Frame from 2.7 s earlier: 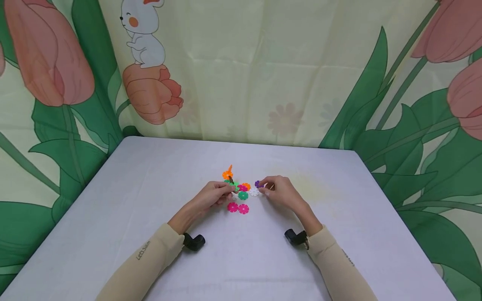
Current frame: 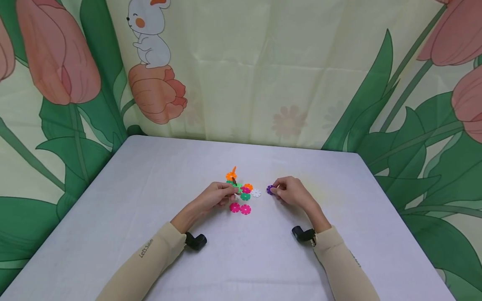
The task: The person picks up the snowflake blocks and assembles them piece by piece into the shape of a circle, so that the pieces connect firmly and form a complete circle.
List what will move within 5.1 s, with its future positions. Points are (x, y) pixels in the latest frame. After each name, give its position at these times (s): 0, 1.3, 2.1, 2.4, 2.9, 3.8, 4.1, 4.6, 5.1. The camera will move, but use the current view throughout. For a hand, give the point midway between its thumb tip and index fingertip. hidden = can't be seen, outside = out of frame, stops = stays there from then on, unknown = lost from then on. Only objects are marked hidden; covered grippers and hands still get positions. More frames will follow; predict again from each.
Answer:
purple snowflake block: (270, 190) (255, 193) (254, 195) (254, 197) (253, 197) (252, 197) (252, 198) (248, 199) (246, 197)
right hand: (274, 192) (259, 197) (258, 200) (258, 202) (258, 202) (257, 203) (257, 203) (254, 205) (254, 206)

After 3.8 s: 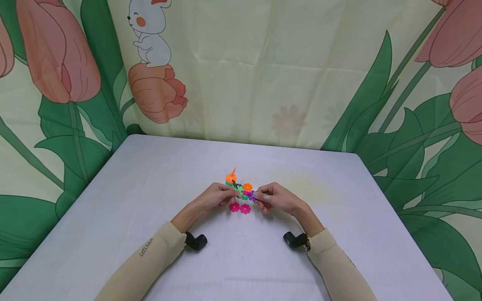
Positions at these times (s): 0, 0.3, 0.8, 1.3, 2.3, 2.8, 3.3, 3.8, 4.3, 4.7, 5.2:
purple snowflake block: (252, 196) (252, 198) (248, 198) (246, 196) (240, 191) stops
pink snowflake block: (245, 209) (245, 209) (245, 209) (245, 209) (245, 209) (245, 208) (248, 208) (251, 209) (250, 205) (250, 194) (249, 194)
right hand: (257, 202) (257, 203) (254, 204) (253, 205) (250, 209) (246, 211) (252, 209) (254, 212) (255, 208) (255, 198) (255, 198)

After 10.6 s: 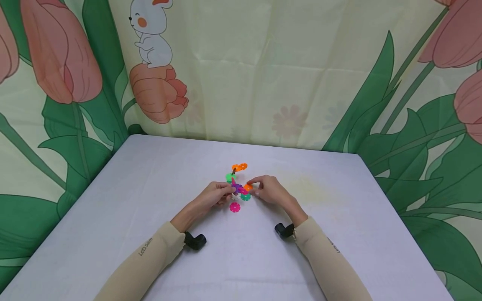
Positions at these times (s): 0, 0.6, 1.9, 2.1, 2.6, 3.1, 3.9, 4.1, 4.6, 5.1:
orange snowflake block: (249, 187) (250, 188) (252, 194) (251, 195) (250, 197) stops
right hand: (251, 189) (254, 190) (258, 199) (256, 199) (255, 201) stops

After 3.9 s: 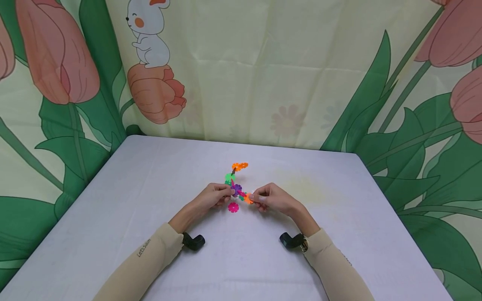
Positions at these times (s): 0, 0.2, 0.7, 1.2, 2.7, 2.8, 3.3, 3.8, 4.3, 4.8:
purple snowflake block: (236, 191) (236, 191) (237, 190) (236, 189) (233, 182) stops
orange snowflake block: (249, 199) (248, 199) (248, 199) (246, 199) (241, 195) stops
right hand: (253, 203) (253, 202) (252, 202) (252, 203) (257, 193) (258, 193) (257, 195) (260, 196) stops

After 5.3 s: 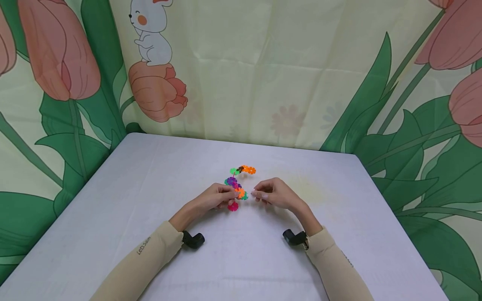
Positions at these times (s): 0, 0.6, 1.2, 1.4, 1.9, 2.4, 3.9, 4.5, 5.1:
white snowflake block: (252, 193) (248, 193) (248, 194) (247, 193) (247, 193) (246, 193) (246, 193) (242, 189) (243, 190)

